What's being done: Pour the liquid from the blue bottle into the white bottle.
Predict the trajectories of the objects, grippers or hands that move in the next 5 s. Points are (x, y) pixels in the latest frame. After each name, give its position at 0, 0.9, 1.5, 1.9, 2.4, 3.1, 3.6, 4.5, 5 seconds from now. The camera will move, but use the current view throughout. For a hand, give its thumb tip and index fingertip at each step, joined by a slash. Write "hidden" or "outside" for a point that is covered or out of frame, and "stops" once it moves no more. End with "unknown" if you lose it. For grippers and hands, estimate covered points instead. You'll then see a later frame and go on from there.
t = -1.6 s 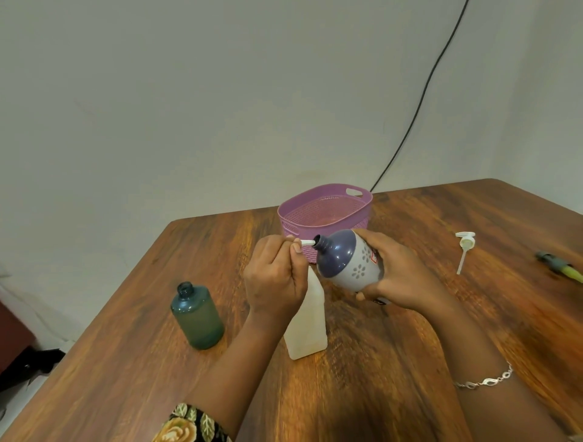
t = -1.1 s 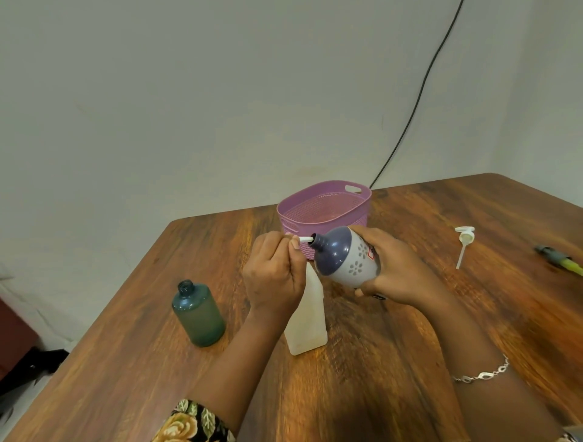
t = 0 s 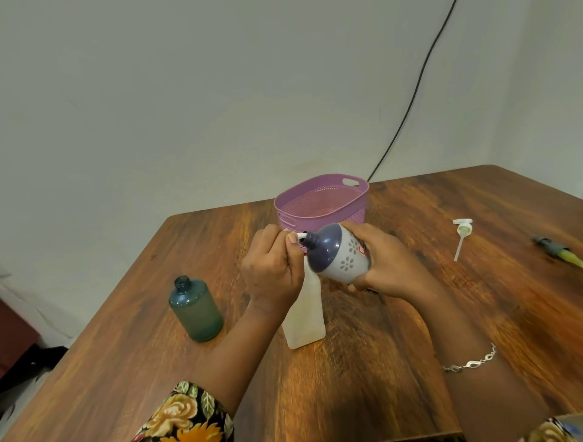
left hand: (284, 228)/(290, 242) (284, 227)/(291, 238) (278, 222)/(285, 223) (286, 226)/(286, 230) (287, 237)/(285, 238) (288, 237)/(278, 238) (288, 232)/(276, 233) (288, 237)/(275, 241) (295, 228)/(278, 233)

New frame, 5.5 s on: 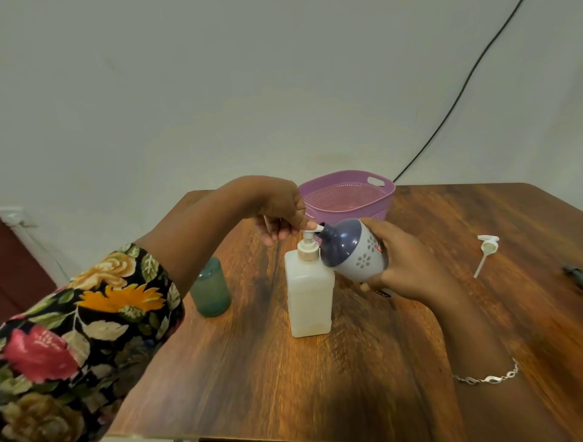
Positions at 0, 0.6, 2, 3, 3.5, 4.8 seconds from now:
blue and white bottle: (353, 251) (362, 258) (300, 299) (257, 276) stops
left hand: (312, 225)/(294, 231) (316, 212)/(303, 215) (296, 321)/(269, 253) (248, 283)/(234, 245) (246, 276)/(234, 242) (244, 285)/(230, 246)
right hand: (356, 285)/(350, 221) (359, 292)/(356, 224) (279, 346)/(300, 259) (240, 293)/(260, 252) (242, 281)/(259, 250) (236, 283)/(262, 253)

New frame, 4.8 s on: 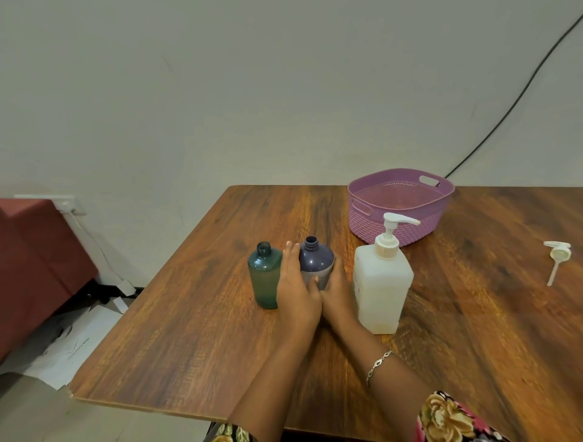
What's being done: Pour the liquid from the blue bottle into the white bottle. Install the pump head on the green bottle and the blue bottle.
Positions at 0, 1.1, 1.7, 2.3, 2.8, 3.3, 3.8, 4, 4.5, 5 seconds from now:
green pump head with yellow tube: outside outside outside outside outside outside outside outside outside (548, 236)
left hand: (308, 279)/(295, 239) (416, 339)/(392, 291) (559, 325)/(524, 275) outside outside outside outside outside outside (539, 249)/(528, 219)
right hand: (299, 277)/(322, 248) (371, 347)/(362, 315) (535, 336)/(517, 314) outside outside outside outside outside outside (536, 245)/(544, 204)

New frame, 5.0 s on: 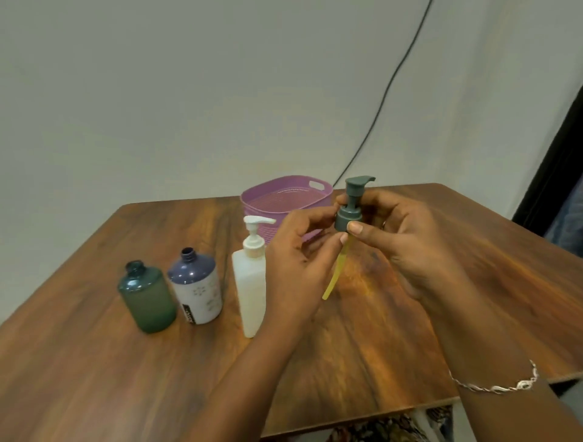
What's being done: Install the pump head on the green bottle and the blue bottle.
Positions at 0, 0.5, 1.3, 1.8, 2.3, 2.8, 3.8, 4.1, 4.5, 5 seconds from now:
green pump head with yellow tube: (348, 220) (181, 205) (119, 205) (134, 249) (136, 253) (137, 258) (128, 257) stops
left hand: (341, 231)/(336, 208) (143, 230)/(130, 213) (166, 277)/(146, 261) (161, 276)/(142, 262) (159, 282)/(141, 264) (156, 275)/(139, 261) (145, 289)/(143, 266) (144, 288)/(143, 266) (145, 287)/(144, 265) (145, 290)/(140, 260)
right hand: (342, 228)/(339, 195) (178, 209)/(167, 176) (111, 210)/(108, 188) (131, 262)/(125, 248) (125, 263)/(134, 243) (128, 267)/(144, 244) (113, 271)/(120, 252) (123, 270)/(118, 251) (125, 267)/(120, 246) (128, 272)/(134, 237)

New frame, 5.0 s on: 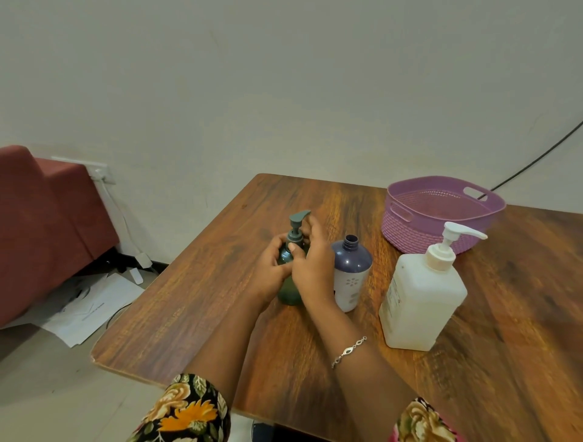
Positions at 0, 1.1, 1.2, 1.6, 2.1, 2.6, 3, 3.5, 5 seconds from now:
left hand: (299, 264)/(300, 235) (299, 263)/(301, 240) (300, 263)/(302, 239) (304, 265)/(301, 237) (301, 267)/(301, 242) (303, 267)/(299, 242) (293, 253)/(270, 220) (377, 308)/(367, 268) outside
right hand: (291, 244)/(302, 211) (286, 240)/(294, 222) (285, 240)/(295, 222) (289, 240)/(290, 226) (284, 241)/(285, 229) (287, 240)/(291, 225) (291, 254)/(299, 229) (380, 312)/(376, 277) outside

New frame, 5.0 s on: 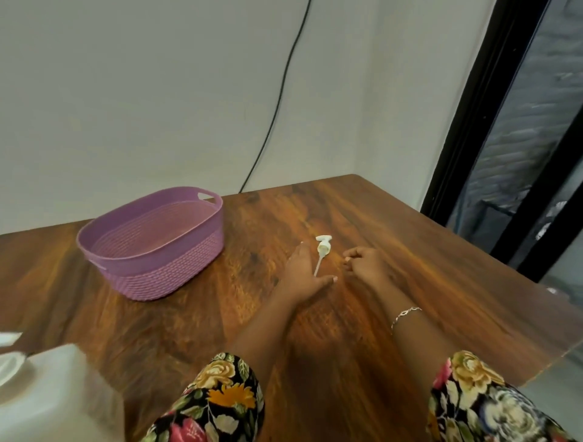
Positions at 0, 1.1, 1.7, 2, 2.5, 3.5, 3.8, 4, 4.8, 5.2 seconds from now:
white pump head with clear tube: (323, 248) (317, 241) (220, 222) (114, 240) outside outside outside outside outside outside
left hand: (337, 275)/(313, 242) (321, 267)/(306, 230) (140, 352)/(96, 306) outside outside outside outside outside outside outside
right hand: (348, 263)/(339, 261) (309, 251)/(319, 234) (189, 241)/(193, 205) (36, 282)/(28, 232) unknown

